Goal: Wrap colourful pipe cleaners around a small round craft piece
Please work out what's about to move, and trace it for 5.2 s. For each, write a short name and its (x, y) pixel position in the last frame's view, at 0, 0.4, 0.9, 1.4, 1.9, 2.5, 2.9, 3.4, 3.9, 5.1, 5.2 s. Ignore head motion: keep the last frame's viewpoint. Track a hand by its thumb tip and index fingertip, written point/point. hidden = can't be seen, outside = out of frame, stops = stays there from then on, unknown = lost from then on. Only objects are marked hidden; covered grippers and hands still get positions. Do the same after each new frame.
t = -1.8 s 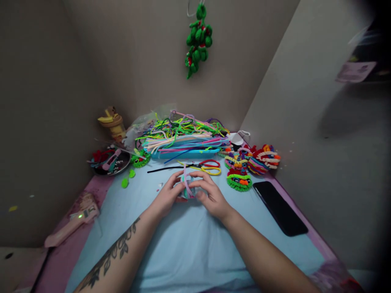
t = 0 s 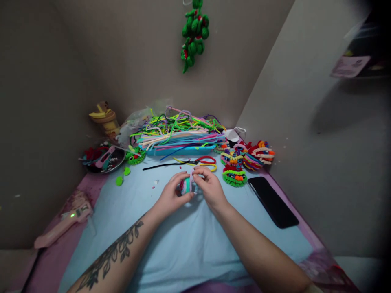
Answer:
small round pastel pipe cleaner basket: (188, 186) (189, 185) (190, 186) (189, 186) (188, 186) (187, 181) (184, 179) (186, 180) (186, 181) (187, 185) (187, 186)
left hand: (193, 194)/(192, 177) (190, 191)/(191, 177) (191, 192)/(192, 178) (191, 194)/(191, 177) (190, 193)/(191, 177) (186, 184)/(187, 172) (181, 179)/(181, 168) (186, 185)/(185, 170) (188, 189)/(187, 171) (189, 194)/(191, 175) (190, 194)/(191, 174)
right hand: (194, 175)/(193, 174) (198, 173)/(195, 168) (200, 174)/(196, 176) (196, 178)/(196, 178) (193, 183)/(192, 176) (188, 184)/(187, 177) (182, 201)/(174, 203) (196, 179)/(194, 176) (193, 180)/(190, 179) (192, 180)/(191, 183) (191, 181)/(191, 183)

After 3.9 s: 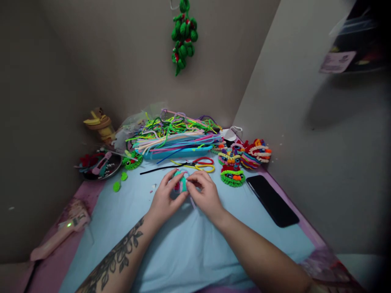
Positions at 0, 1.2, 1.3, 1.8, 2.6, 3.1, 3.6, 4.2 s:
left hand: (186, 192)/(184, 174) (187, 197)/(188, 178) (187, 197)/(188, 177) (188, 198)/(189, 178) (179, 187)/(178, 171) (181, 187)/(177, 170) (186, 190)/(181, 172) (179, 184)/(179, 180)
right hand: (189, 183)/(186, 182) (189, 183)/(188, 186) (188, 184)/(188, 186) (187, 182)/(188, 186) (185, 192)/(181, 192) (189, 181)/(189, 172) (183, 186)/(188, 189) (187, 185)/(189, 181)

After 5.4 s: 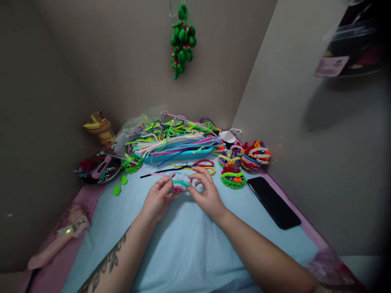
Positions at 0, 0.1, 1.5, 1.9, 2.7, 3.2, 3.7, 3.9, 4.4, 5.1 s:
small round pastel pipe cleaner basket: (181, 183) (181, 184) (182, 183) (183, 185) (184, 187) (183, 192) (183, 192) (181, 189) (182, 190) (176, 190)
left hand: (173, 181)/(173, 182) (177, 184)/(177, 184) (174, 182)/(175, 184) (176, 184)/(174, 187) (180, 188)/(182, 187) (180, 190)/(183, 190) (179, 194)/(185, 193) (179, 190)/(184, 192) (177, 191)/(183, 191) (164, 183)/(164, 173)
right hand: (189, 187)/(188, 180) (189, 188)/(187, 179) (187, 184)/(187, 184) (188, 183)/(190, 187) (192, 184)/(191, 184) (185, 191)/(184, 194) (186, 189)/(185, 192) (185, 189)/(185, 192) (187, 189)/(185, 187) (188, 196)/(184, 199)

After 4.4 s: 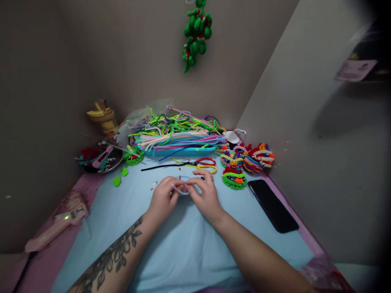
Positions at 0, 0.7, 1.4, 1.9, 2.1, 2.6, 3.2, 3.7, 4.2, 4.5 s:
small round pastel pipe cleaner basket: (184, 186) (178, 185) (179, 182) (183, 184) (185, 185) (174, 175) (181, 181) (184, 187) stops
left hand: (179, 187)/(185, 187) (167, 177)/(167, 167) (176, 181)/(177, 168) (189, 196)/(189, 177) (190, 197)/(187, 172) (166, 169)/(173, 167) (172, 172)/(186, 177) (184, 186)/(185, 183) (183, 185)/(182, 186) (185, 188)/(186, 188)
right hand: (189, 185)/(187, 183) (190, 192)/(186, 195) (187, 189)/(184, 187) (190, 180)/(192, 187) (193, 178)/(195, 187) (206, 172)/(201, 171) (187, 185)/(188, 186) stops

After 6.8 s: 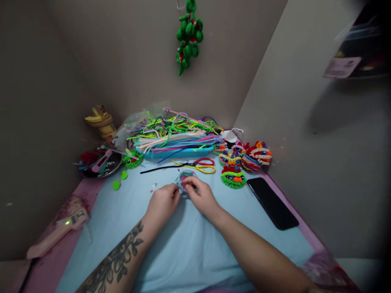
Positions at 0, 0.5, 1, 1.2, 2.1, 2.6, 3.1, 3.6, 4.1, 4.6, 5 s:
left hand: (177, 192)/(180, 194) (179, 189)/(182, 186) (185, 194)/(187, 180) (186, 193)/(190, 184) (181, 185)/(178, 176) (184, 190)/(183, 178) (186, 194)/(187, 180) (187, 192)/(185, 179) (181, 189)/(180, 175) (178, 181)/(174, 171) (184, 188)/(176, 167)
right hand: (186, 186)/(181, 185) (186, 183)/(186, 187) (191, 177)/(194, 181) (192, 177)/(194, 181) (187, 187)/(187, 184) (186, 187)/(189, 178) (187, 189)/(189, 178) (185, 189)/(188, 177) (185, 191)/(184, 177) (184, 187)/(187, 176) (184, 188)/(189, 184)

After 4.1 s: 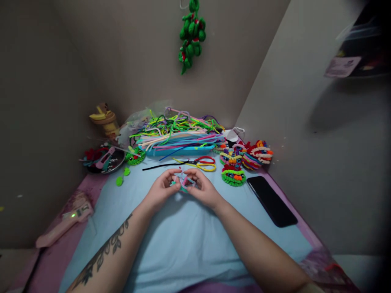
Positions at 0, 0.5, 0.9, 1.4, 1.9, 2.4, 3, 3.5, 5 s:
left hand: (182, 185)/(181, 172) (179, 177)/(175, 168) (185, 184)/(177, 165) (187, 188)/(178, 167) (187, 190)/(183, 173) (185, 187)/(183, 175) (184, 185)/(181, 171) (184, 182)/(179, 171) (180, 187)/(185, 181)
right hand: (186, 187)/(185, 174) (185, 184)/(188, 173) (185, 184)/(190, 181) (188, 180)/(192, 171) (191, 180)/(189, 177) (186, 180)/(190, 185) (187, 189)/(186, 187) (187, 183)/(190, 182) (187, 185)/(185, 177)

